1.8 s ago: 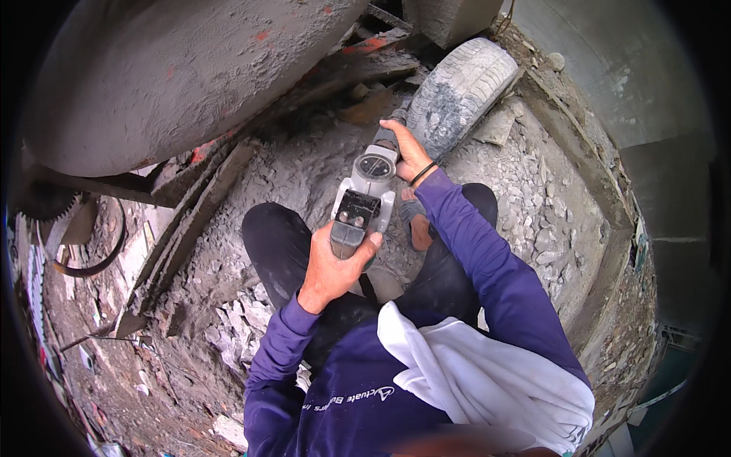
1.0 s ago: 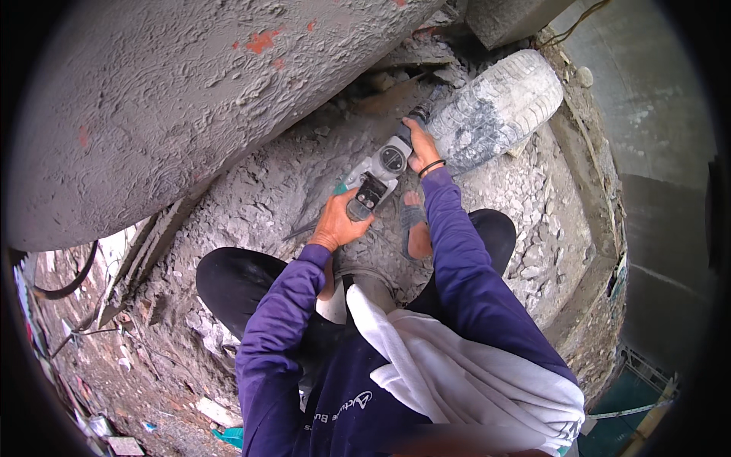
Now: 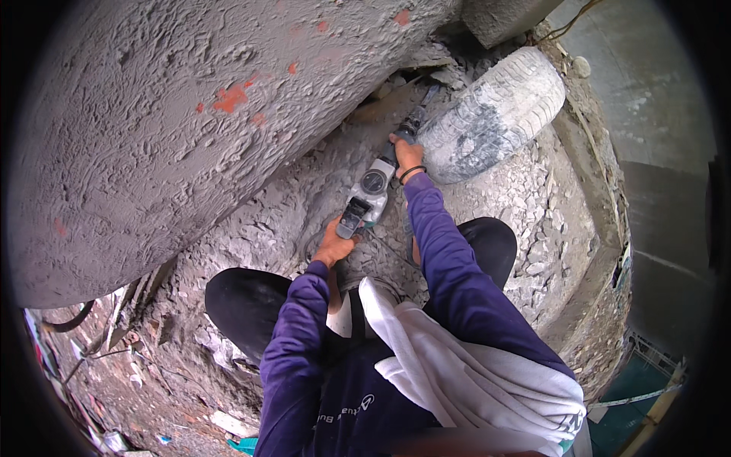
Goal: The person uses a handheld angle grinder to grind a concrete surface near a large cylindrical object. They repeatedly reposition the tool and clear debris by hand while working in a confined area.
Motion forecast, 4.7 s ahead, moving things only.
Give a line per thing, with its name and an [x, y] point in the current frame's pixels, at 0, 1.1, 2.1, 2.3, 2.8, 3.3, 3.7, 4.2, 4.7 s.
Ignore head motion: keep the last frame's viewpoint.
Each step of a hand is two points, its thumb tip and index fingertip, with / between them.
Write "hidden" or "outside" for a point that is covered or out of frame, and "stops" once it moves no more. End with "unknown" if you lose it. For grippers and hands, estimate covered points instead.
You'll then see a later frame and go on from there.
gray and teal power tool: [371, 193] [373, 183] [395, 156] [386, 177] [354, 208] [373, 213] [382, 148] [402, 119] [414, 93]
left hand: [358, 237]/[360, 223] [360, 230]/[362, 217] [387, 206]/[380, 179] [397, 225]/[384, 202] [363, 231]/[349, 215] [384, 288]/[375, 271] [411, 197]/[400, 184] [420, 143]/[415, 133] [454, 93]/[439, 100]
right hand: [390, 134]/[393, 141] [395, 126]/[400, 135] [412, 105]/[408, 111] [402, 125]/[395, 133] [378, 169]/[359, 177] [404, 123]/[394, 134] [429, 72]/[413, 77] [428, 65]/[413, 71] [449, 53]/[422, 51]

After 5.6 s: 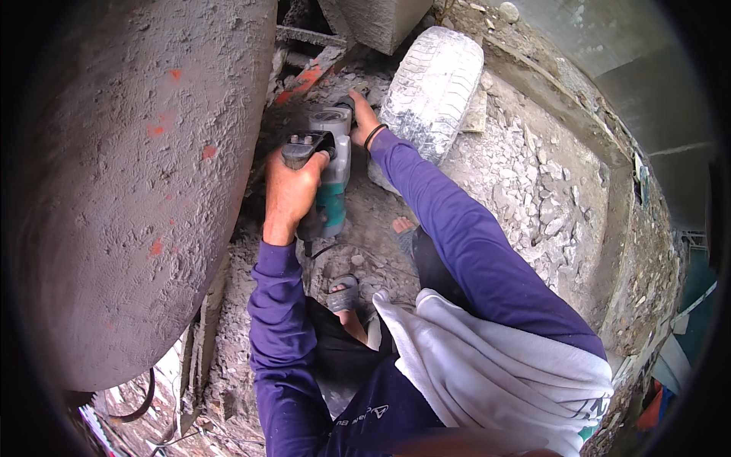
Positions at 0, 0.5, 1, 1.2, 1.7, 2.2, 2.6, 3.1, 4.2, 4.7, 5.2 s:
gray and teal power tool: [326, 151] [340, 144] [310, 211] [315, 213] [319, 209] [324, 202] [327, 207] [335, 207] [339, 205] [336, 200] [335, 210]
left hand: [325, 156]/[322, 159] [345, 170]/[336, 169] [297, 243]/[298, 239] [298, 243]/[296, 236] [305, 239]/[301, 228] [308, 233]/[303, 222] [313, 239]/[308, 231] [325, 243]/[320, 236] [332, 238]/[327, 231] [331, 230]/[327, 225] [334, 249]/[331, 235]
right hand: [352, 88]/[335, 96] [357, 92]/[341, 103] [342, 137]/[330, 149] [343, 147]/[332, 159] [345, 147]/[337, 158] [350, 139]/[341, 149] [352, 143]/[345, 154] [344, 148]/[348, 158] [347, 147]/[350, 159] [345, 142]/[353, 154] [346, 148]/[343, 166]

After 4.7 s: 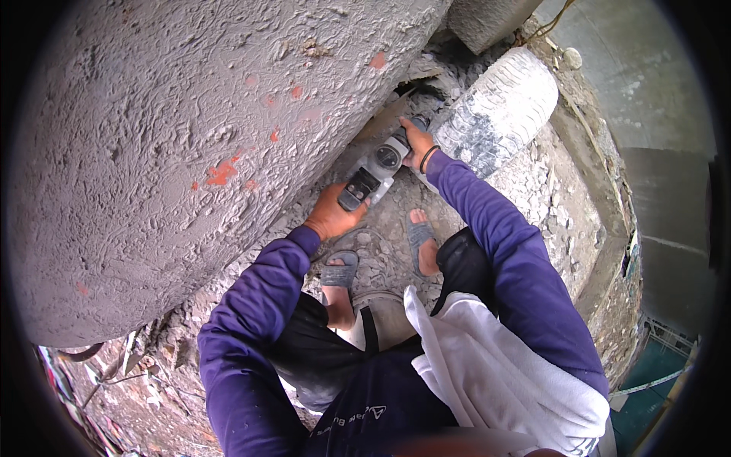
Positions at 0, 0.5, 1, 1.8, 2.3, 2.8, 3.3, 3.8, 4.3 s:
gray and teal power tool: [376, 173] [383, 185] [370, 236] [369, 212] [368, 212] [368, 206] [383, 189] [370, 196] [361, 206]
left hand: [367, 203]/[362, 196] [383, 228]/[381, 212] [381, 253]/[366, 241] [415, 243]/[405, 233] [421, 244]/[408, 234] [416, 237]/[407, 229] [417, 226]/[405, 217] [410, 240]/[397, 225] [407, 239]/[394, 230]
right hand: [401, 118]/[401, 132] [407, 125]/[397, 141] [387, 176]/[396, 187] [440, 92]/[445, 88] [453, 94]/[464, 87] [441, 102]/[459, 91] [452, 94]/[456, 84] [432, 107]/[436, 99] [420, 99]/[426, 95]

